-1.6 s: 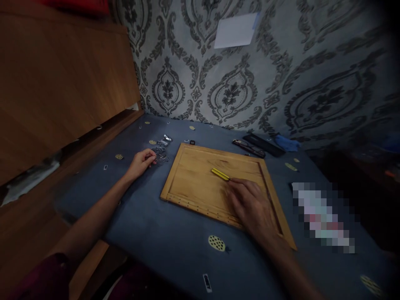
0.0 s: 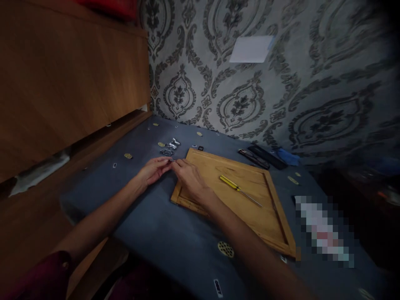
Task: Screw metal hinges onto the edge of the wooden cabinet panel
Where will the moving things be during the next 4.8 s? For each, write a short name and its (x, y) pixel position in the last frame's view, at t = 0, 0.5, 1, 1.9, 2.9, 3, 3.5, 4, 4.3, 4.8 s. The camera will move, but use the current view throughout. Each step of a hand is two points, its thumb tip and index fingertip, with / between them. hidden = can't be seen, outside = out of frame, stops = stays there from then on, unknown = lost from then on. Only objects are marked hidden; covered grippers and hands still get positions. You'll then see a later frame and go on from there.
T-shaped metal hinge: (172, 161) (209, 185) (218, 211) (197, 209) (186, 200) (184, 201) (181, 204) stops
left hand: (170, 157)/(171, 157) (170, 160)/(169, 156) (176, 169)/(178, 170) (184, 213)/(190, 200) (182, 218)/(189, 199) (181, 217)/(188, 201) (180, 220)/(188, 201) (180, 215)/(188, 199) stops
right hand: (165, 171)/(166, 165) (211, 190)/(208, 201) (225, 214)/(213, 221) (203, 219)/(186, 234) (181, 205)/(173, 211) (180, 205)/(172, 213) (179, 207)/(173, 213) (191, 213)/(182, 209) (188, 213)/(181, 205) (190, 213)/(181, 205)

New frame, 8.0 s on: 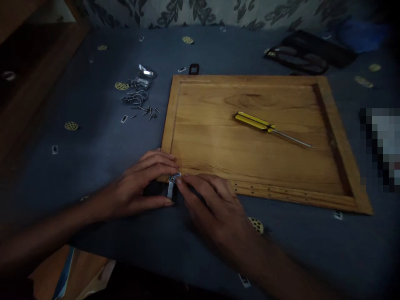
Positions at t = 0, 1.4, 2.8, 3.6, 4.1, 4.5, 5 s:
left hand: (174, 203)/(183, 174) (174, 204)/(182, 175) (155, 155)/(160, 155) (175, 202)/(177, 172) stops

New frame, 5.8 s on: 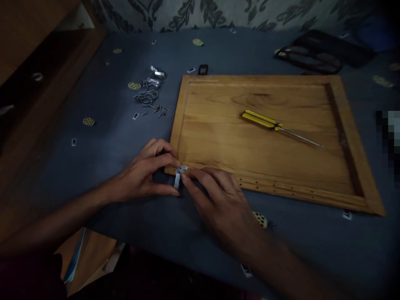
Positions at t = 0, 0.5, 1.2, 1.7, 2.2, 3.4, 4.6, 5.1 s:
left hand: (182, 195)/(183, 168) (182, 193)/(182, 167) (182, 192)/(183, 167) (179, 196)/(181, 161) (180, 191)/(183, 165) (133, 105)/(140, 107) (135, 114)/(141, 119) (179, 161)/(178, 160)

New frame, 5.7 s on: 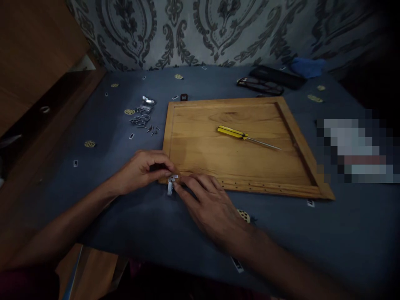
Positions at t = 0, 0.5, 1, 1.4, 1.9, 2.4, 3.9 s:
T-shaped metal hinge: (171, 183) (160, 183) (160, 181) (166, 181) (166, 180) (169, 177) (174, 175)
dark-framed eyeglasses: (260, 87) (260, 87) (260, 87) (260, 87) (260, 87) (260, 87) (217, 183)
left hand: (171, 171)/(173, 175) (173, 166)/(174, 170) (174, 165)/(174, 171) (172, 164)/(174, 171) (148, 144)/(150, 147) (175, 201)/(177, 178) (172, 172)/(188, 166)
right hand: (184, 192)/(172, 185) (178, 196)/(172, 187) (179, 197)/(172, 185) (178, 194)/(172, 185) (177, 195)/(170, 184) (180, 194)/(169, 185) (219, 176)/(195, 149)

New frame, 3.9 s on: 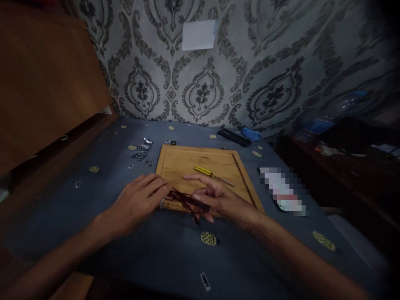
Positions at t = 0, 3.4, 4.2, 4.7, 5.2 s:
left hand: (162, 192)/(172, 190) (119, 138)/(123, 143) (100, 152)/(103, 155) (143, 171)/(145, 173) (162, 219)/(167, 195)

